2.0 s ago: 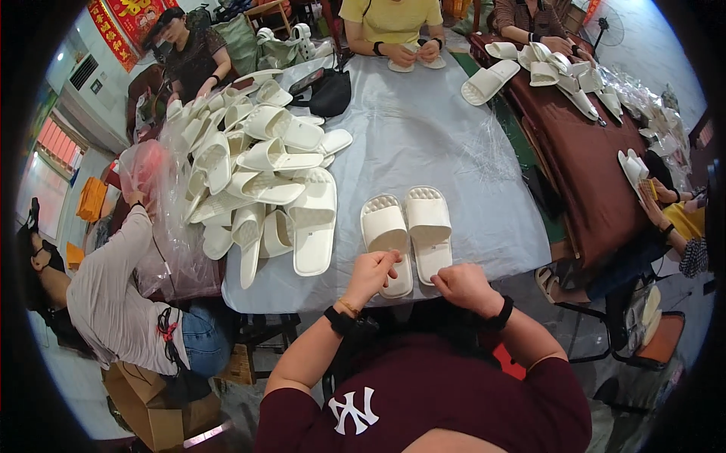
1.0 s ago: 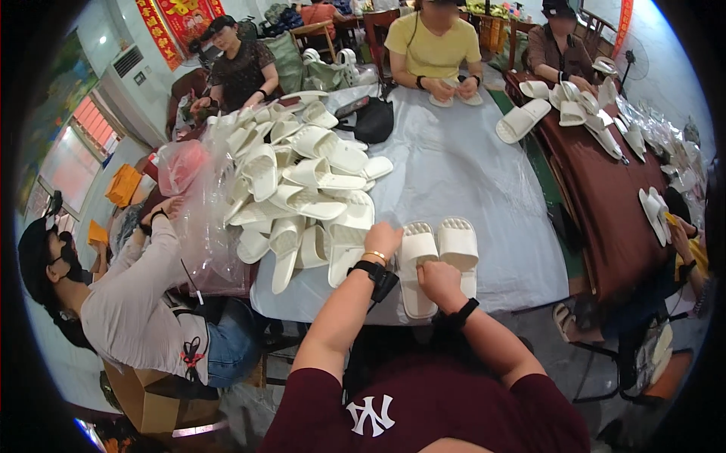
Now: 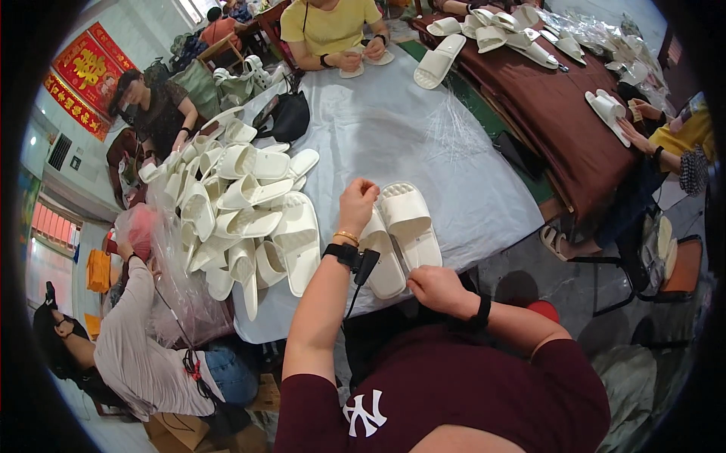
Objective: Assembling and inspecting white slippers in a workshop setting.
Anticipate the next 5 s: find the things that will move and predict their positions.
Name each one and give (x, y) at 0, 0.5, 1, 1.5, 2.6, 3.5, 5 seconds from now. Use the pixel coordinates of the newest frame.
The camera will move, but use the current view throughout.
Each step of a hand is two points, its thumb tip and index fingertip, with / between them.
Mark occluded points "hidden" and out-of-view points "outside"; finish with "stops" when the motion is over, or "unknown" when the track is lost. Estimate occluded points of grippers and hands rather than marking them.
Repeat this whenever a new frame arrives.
white slipper: (382, 256) (382, 256) (382, 256) (382, 256) (382, 256) (382, 256) (193, 157)
white slipper: (411, 230) (411, 230) (411, 230) (411, 230) (411, 230) (411, 230) (205, 202)
white slipper: (606, 118) (606, 118) (606, 118) (606, 118) (606, 118) (606, 118) (487, 126)
thin clear plastic tie: (392, 233) (402, 206) (408, 207) (391, 188) (379, 196) (384, 197) hidden
left hand: (374, 187)/(373, 189) (399, 186)/(396, 185) (410, 191)/(407, 189) (385, 184)/(385, 184) (370, 194)/(373, 190) (379, 197)/(383, 195) (146, 170)/(142, 168)
right hand: (411, 280)/(418, 280) (409, 234)/(412, 233) (411, 237)/(413, 234) (397, 190)/(394, 180) (386, 197)/(385, 194) (388, 199)/(387, 197) (487, 148)/(501, 148)

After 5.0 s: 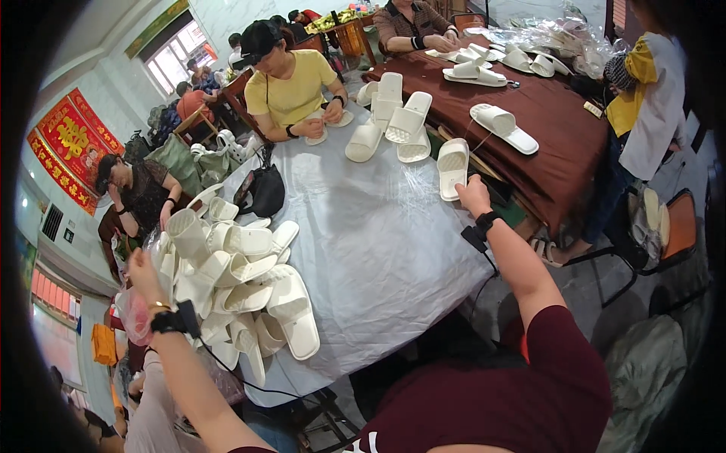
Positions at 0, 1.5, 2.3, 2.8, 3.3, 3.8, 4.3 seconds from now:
white slipper: (187, 236) (199, 289) stops
white slipper: (204, 277) (210, 292) stops
white slipper: (453, 169) (345, 310) (362, 309) (356, 307) stops
white slipper: (504, 128) (394, 298) (396, 293) stops
thin clear plastic tie: hidden hidden hidden hidden (409, 199) (393, 258) (400, 239)
left hand: (144, 249)/(140, 246) (346, 323)/(334, 310) (358, 328)/(345, 316) (358, 320)/(352, 310) (382, 297)/(380, 289) (388, 274)/(385, 271) (394, 247)/(394, 256)
right hand: (459, 187)/(473, 183) (415, 287)/(412, 268) (430, 271)/(424, 265) (419, 209)/(413, 204) (418, 209)/(415, 208) (402, 250)/(401, 249) (406, 235)/(402, 232)

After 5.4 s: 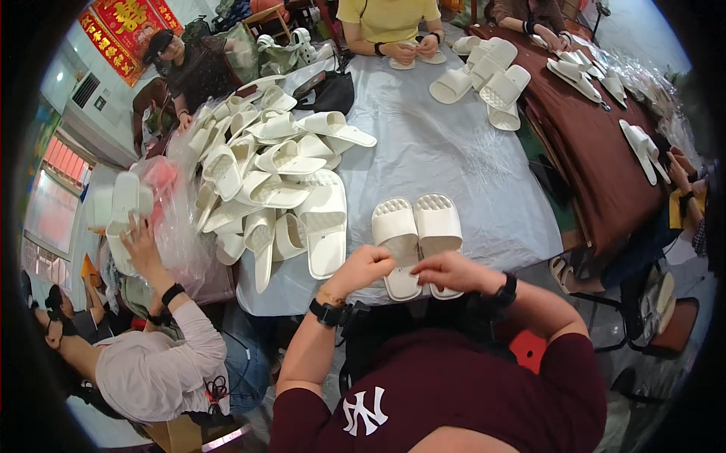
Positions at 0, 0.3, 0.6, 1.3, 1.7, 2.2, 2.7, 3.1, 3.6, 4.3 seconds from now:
thin clear plastic tie: (404, 267) (405, 268) (397, 253) (392, 229) (392, 228) (394, 227) (405, 225) (432, 233) (429, 230) (431, 223)
left hand: (390, 265)/(384, 275) (388, 249)/(388, 258) (374, 230)/(374, 229) (388, 205)/(380, 211) (395, 204)/(385, 214) (397, 207)/(394, 213) (378, 178)/(377, 182) (430, 198)/(427, 199) (430, 201)/(427, 203) (441, 207)/(436, 207)
right hand: (422, 273)/(416, 274) (425, 287)/(422, 297) (423, 273)/(419, 282) (398, 246)/(393, 252) (396, 247)/(388, 249) (394, 245)/(387, 250) (434, 271)/(431, 276) (441, 278)/(440, 275) (431, 271)/(432, 268) (435, 257)/(433, 253)

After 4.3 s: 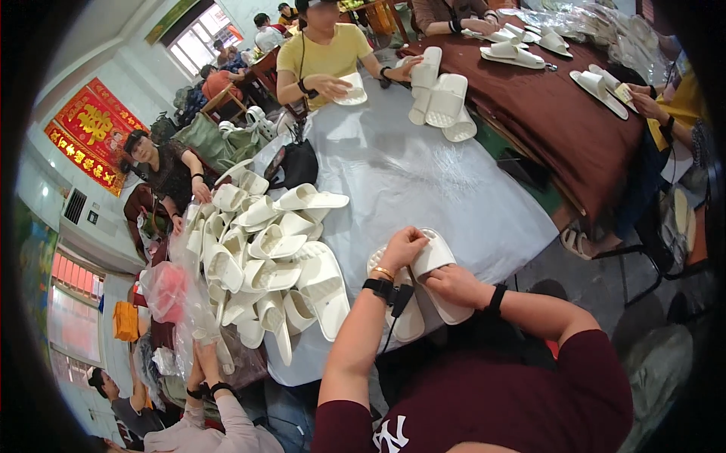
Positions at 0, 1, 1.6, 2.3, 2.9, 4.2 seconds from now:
thin clear plastic tie: (423, 258) (415, 245) (414, 247) (415, 236) (408, 243) (408, 242)
left hand: (427, 240)/(424, 241) (413, 246)/(413, 244) (412, 247)/(410, 247) (415, 241)/(413, 240) (401, 241)/(402, 240) (402, 245)/(404, 243)
right hand: (436, 289)/(433, 286) (417, 239)/(411, 242) (487, 156)/(479, 159) (394, 214)/(383, 207) (415, 238)/(415, 240) (413, 238)/(412, 240)

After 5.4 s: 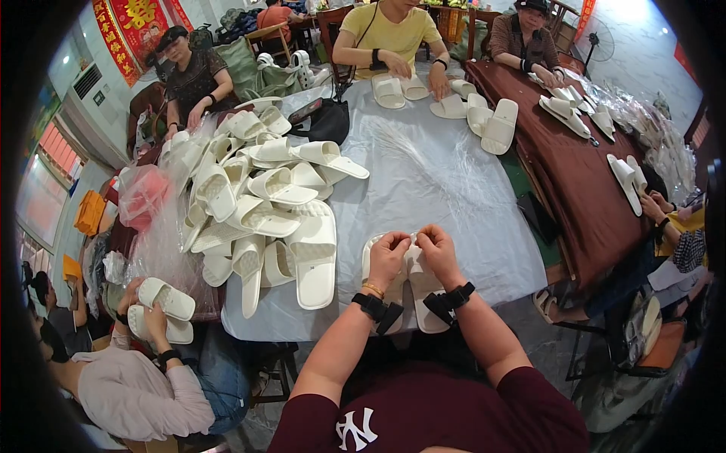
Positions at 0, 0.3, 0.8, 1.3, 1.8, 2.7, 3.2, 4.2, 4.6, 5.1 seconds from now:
white slipper: (385, 285) (385, 285) (385, 285) (385, 285) (385, 285) (385, 285) (385, 285) (318, 220) (247, 156) hidden
white slipper: (427, 289) (427, 289) (427, 289) (427, 289) (427, 289) (427, 289) (428, 283) (350, 228) (289, 165) (289, 165)
white slipper: (624, 183) (624, 183) (624, 183) (624, 183) (624, 183) (624, 183) (624, 183) (624, 183) (529, 196) (519, 157)
left hand: (407, 240)/(409, 239) (407, 240)/(409, 239) (408, 241)/(410, 239) (409, 242)/(411, 241) (409, 241)/(409, 240) (419, 244)/(416, 240) (420, 249)/(409, 240) (334, 215)/(335, 206) (256, 205)/(243, 183) (329, 309)/(328, 299)
right hand: (420, 235)/(418, 238) (420, 236)/(418, 238) (421, 237)/(419, 239) (419, 241)/(418, 244) (414, 243)/(415, 246) (420, 239)/(421, 243) (448, 227)/(447, 222) (452, 249)/(445, 250) (517, 197)/(522, 189) (537, 159)/(549, 153)

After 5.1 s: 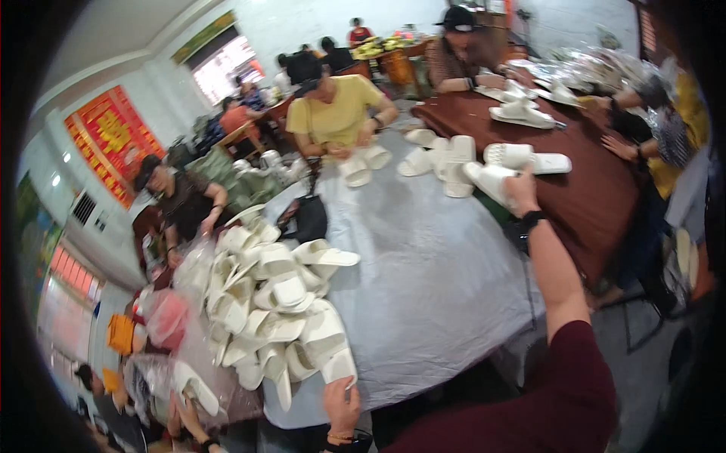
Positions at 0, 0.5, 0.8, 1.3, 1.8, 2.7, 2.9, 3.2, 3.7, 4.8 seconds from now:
white slipper: (495, 185) (506, 197) (501, 195) (377, 362) (387, 369) (389, 363) (392, 366) (392, 357) (395, 352) (395, 352)
white slipper: (526, 160) (530, 173) (515, 180) (441, 313) (443, 313) (451, 330) (452, 324) (438, 332) stops
left hand: (355, 387)/(352, 378) (389, 382)/(387, 376) (402, 378)/(400, 368) (386, 351)/(362, 339) (379, 359)/(367, 349) (381, 357)/(371, 343) (380, 355)/(369, 340) (380, 351)/(370, 342) (380, 355)/(371, 341) (455, 350)/(459, 345)
right hand: (512, 180)/(523, 166) (525, 185)/(520, 178) (531, 188)/(521, 169) (432, 333)/(420, 310) (458, 317)/(429, 308) (466, 310)/(464, 305) (465, 306)/(464, 300) (455, 318)/(454, 311) (471, 255)/(472, 251) (465, 334)/(458, 326)

